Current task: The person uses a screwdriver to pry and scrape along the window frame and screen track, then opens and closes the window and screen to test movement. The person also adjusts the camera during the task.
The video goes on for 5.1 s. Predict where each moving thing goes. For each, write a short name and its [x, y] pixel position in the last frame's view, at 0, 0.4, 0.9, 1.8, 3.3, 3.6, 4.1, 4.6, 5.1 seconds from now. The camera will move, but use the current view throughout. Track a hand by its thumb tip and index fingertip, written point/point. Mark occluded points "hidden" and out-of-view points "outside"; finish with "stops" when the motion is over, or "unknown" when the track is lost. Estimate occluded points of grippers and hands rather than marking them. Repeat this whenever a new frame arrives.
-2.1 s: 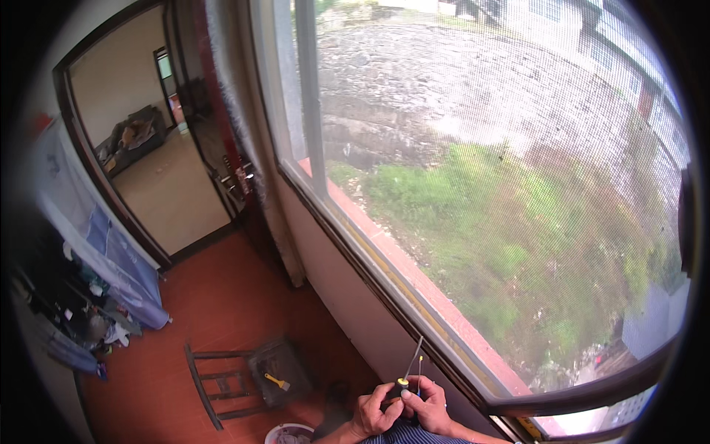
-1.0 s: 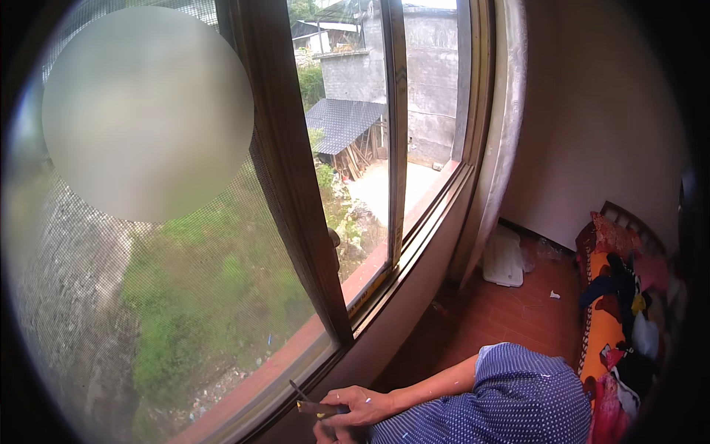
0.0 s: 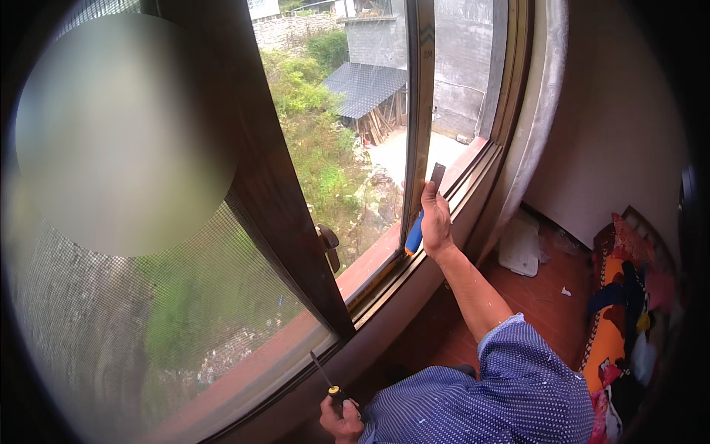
screwdriver with black and yellow handle: [334, 391] [340, 391] [334, 398] [345, 399] [287, 423] [287, 397] [250, 426] [183, 427] [241, 442]
metal scraper with blue handle: [423, 214] [397, 244] [366, 277] [401, 278] [329, 397] [329, 396] [327, 394] [331, 388] [344, 384]
sliding window sash with yellowish frame: [419, 128] [376, 165] [323, 197] hidden hidden hidden hidden hidden [224, 204]
left hand: [347, 400]/[335, 390] [353, 401]/[339, 393] [348, 407]/[334, 400] [357, 409]/[340, 404] [304, 429]/[288, 430] [323, 417]/[308, 415] [270, 426]/[246, 427] [210, 428]/[174, 433] [267, 441]/[236, 436]
right hand: [430, 185]/[409, 188] [397, 216]/[373, 227] [359, 242]/[330, 258] [404, 244]/[378, 253] [332, 411]/[337, 414] [324, 399]/[336, 409] [332, 401]/[342, 408] [333, 394]/[344, 404] [312, 409]/[327, 414]

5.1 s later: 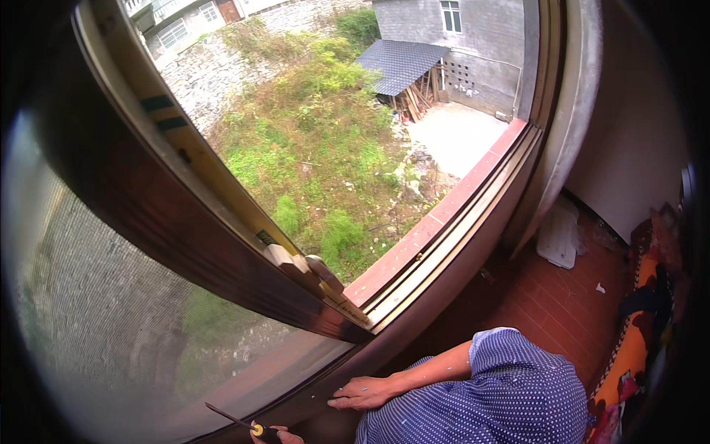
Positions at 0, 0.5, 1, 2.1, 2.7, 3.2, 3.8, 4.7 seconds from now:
screwdriver with black and yellow handle: [257, 430] [281, 422] [339, 407] [348, 402] [346, 403] [345, 401] [345, 403] [370, 385]
metal scraper with blue handle: [368, 378] [382, 376] [398, 373] [423, 254] [437, 242] [443, 238] [426, 217] [389, 395]
left hand: [282, 431]/[253, 423] [306, 425]/[276, 414] [361, 413]/[330, 398] [369, 409]/[338, 397] [366, 408]/[335, 396] [366, 409]/[335, 395] [366, 408]/[338, 397] [385, 394]/[352, 381]
right hand: [333, 401]/[348, 405] [346, 393]/[358, 399] [392, 379]/[399, 377] [425, 262]/[432, 261] [431, 256]/[435, 256] [431, 253]/[437, 255] [416, 225]/[418, 230] [384, 417]/[362, 384]

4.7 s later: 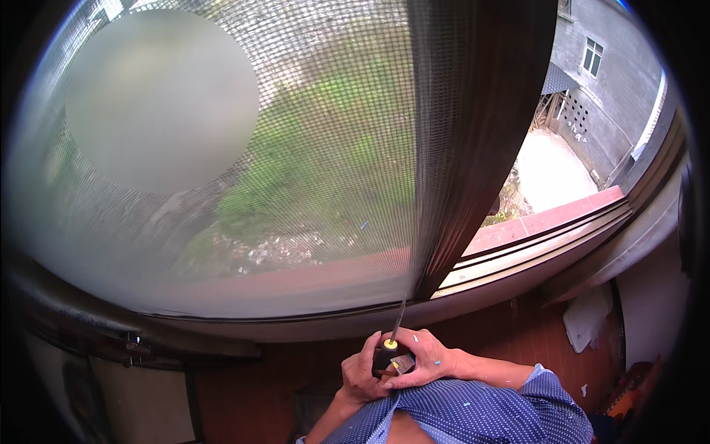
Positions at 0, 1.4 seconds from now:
metal scraper with blue handle: [403, 364] [391, 350]
left hand: [397, 361]/[375, 334] outside
right hand: [386, 383]/[384, 341] [368, 356]/[372, 346]

